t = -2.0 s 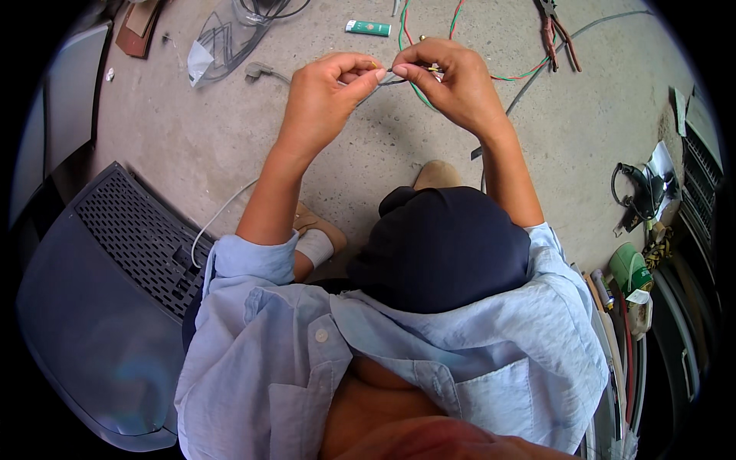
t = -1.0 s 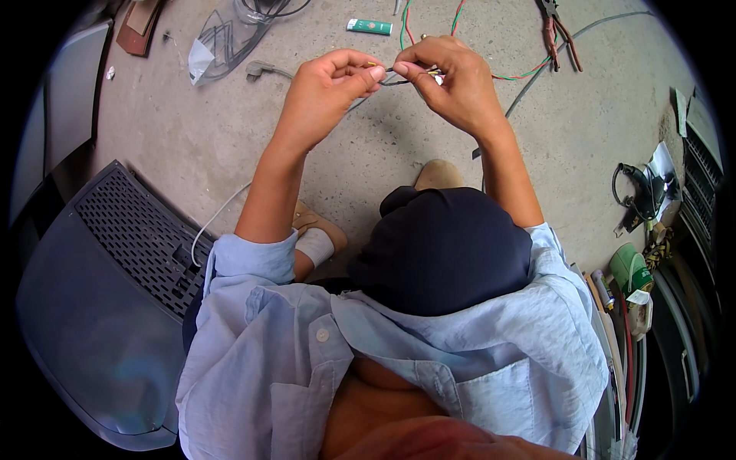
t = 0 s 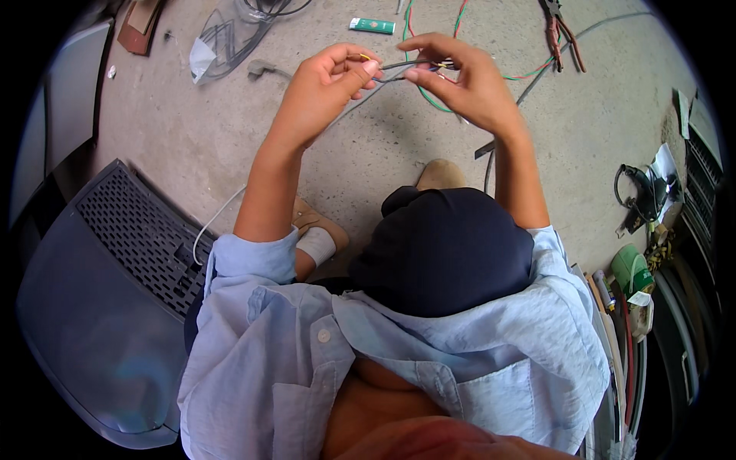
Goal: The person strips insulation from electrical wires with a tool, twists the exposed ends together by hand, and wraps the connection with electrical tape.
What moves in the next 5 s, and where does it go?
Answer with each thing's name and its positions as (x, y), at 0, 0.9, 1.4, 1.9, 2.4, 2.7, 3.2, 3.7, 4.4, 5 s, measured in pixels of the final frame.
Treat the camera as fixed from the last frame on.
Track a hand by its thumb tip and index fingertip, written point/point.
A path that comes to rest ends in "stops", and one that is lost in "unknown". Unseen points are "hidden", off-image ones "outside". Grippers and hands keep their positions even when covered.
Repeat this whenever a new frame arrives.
gray power cord with spliced wires: (394, 71) (410, 67) (413, 69) (409, 66) (376, 47) (382, 49) (384, 69) (388, 82) (390, 79) (393, 73)
left hand: (375, 66)/(379, 64) (394, 62)/(398, 74) (404, 58)/(411, 71) (390, 73)/(391, 72) (332, 72)/(334, 66) (346, 79)/(345, 65) (353, 85)/(365, 74) (373, 87)/(359, 102) (365, 62)/(368, 75) (372, 68)/(373, 81)
right hand: (410, 72)/(411, 63) (432, 42)/(431, 49) (424, 44)/(428, 51) (427, 50)/(431, 48) (425, 51)/(416, 44) (419, 46)/(405, 27) (413, 68)/(405, 61) (413, 76)/(410, 73) (416, 74)/(415, 72) (422, 66)/(419, 62)

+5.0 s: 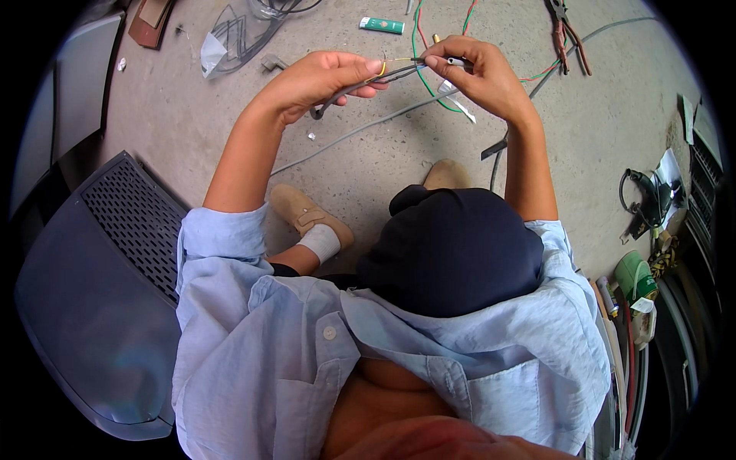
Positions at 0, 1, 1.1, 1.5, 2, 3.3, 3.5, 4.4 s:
gray power cord with spliced wires: (403, 70) (415, 83) (416, 82) (415, 88) (417, 86) outside (159, 8) (165, 15)
left hand: (382, 64)/(383, 77) (407, 81)/(405, 77) (408, 82)/(404, 77) (409, 82)/(406, 83) (407, 86)/(405, 85) outside (122, 18)/outside (122, 15)/outside
right hand: (431, 63)/(428, 60) (410, 73)/(416, 62) (416, 64)/(420, 56) (421, 70)/(411, 56) (429, 69)/(430, 63) unknown

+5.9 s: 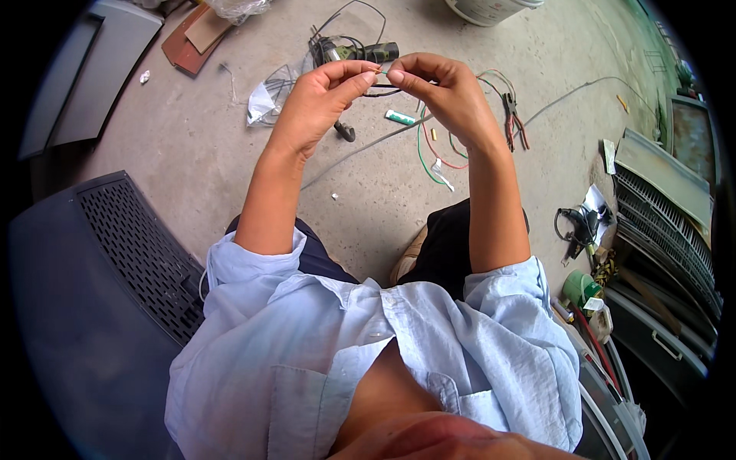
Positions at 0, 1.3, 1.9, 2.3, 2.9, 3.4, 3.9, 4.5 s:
gray power cord with spliced wires: (381, 89) (380, 92) (377, 94) (370, 105) (384, 104) (396, 102) (375, 91) (370, 95)
left hand: (373, 76)/(376, 70) (374, 75)/(375, 75) (366, 69)/(376, 74) (366, 77)/(375, 85) (369, 93)/(371, 89) (384, 89)/(382, 78) (367, 79)/(369, 78) (352, 66)/(352, 67)
right hand: (393, 75)/(393, 76) (389, 76)/(390, 77) (385, 77)/(383, 67) (387, 85)/(386, 84) (404, 87)/(402, 87) (394, 76)/(397, 79) (384, 74)/(383, 74) (379, 81)/(364, 67)

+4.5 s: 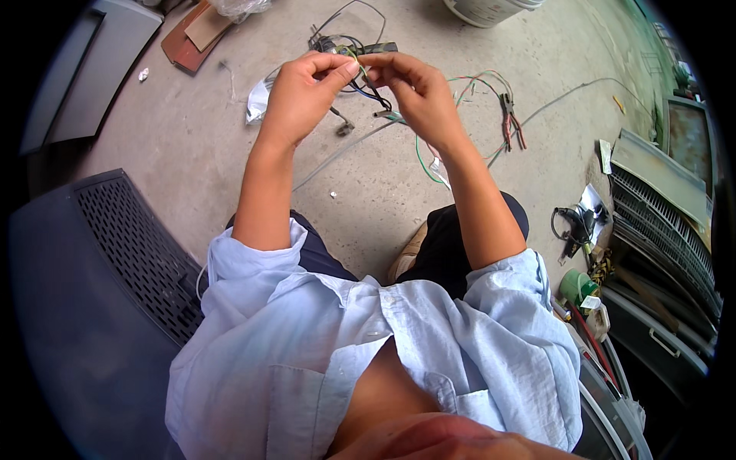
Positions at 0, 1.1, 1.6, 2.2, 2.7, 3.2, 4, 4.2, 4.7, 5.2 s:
gray power cord with spliced wires: (371, 92) (385, 97) (385, 99) (388, 99) (390, 97) (386, 97) (393, 94) stops
left hand: (355, 63)/(354, 64) (370, 70)/(370, 67) (369, 75)/(365, 80) (370, 87)/(366, 81) (376, 79)/(368, 73) (363, 69)/(371, 80) (375, 71)/(377, 60) (374, 69)/(371, 63) (367, 71)/(377, 82) (377, 80)/(371, 67)
right hand: (381, 78)/(366, 65) (386, 61)/(379, 69) (377, 71)/(377, 72) (383, 68)/(375, 76) (381, 65)/(377, 72) (378, 65)/(374, 73) (391, 59)/(380, 66) (386, 58)/(382, 62) (382, 65)/(381, 68) (394, 59)/(381, 65)

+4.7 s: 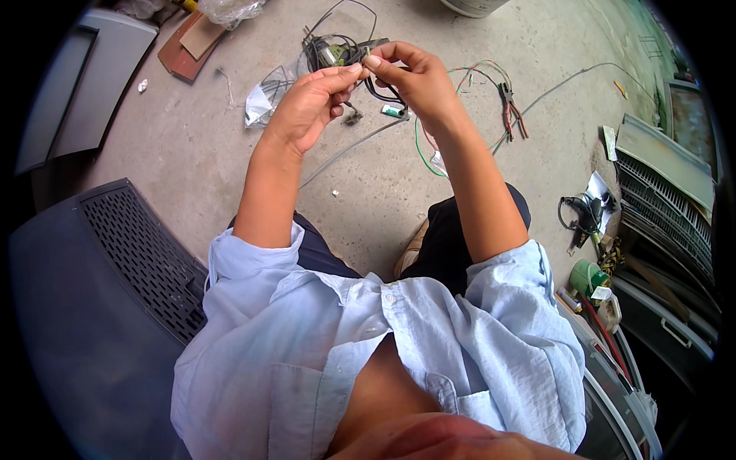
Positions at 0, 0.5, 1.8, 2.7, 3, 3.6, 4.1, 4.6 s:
gray power cord with spliced wires: (377, 91) (381, 87) (370, 87) (373, 84) (372, 84) (373, 81) (368, 82) (360, 80)
left hand: (352, 67)/(365, 78) (363, 75)/(355, 63) (349, 66)/(361, 81) (361, 66)/(355, 62) (360, 66)/(361, 69) (364, 75)/(353, 65) (356, 67)/(350, 68) (345, 61)/(350, 76)

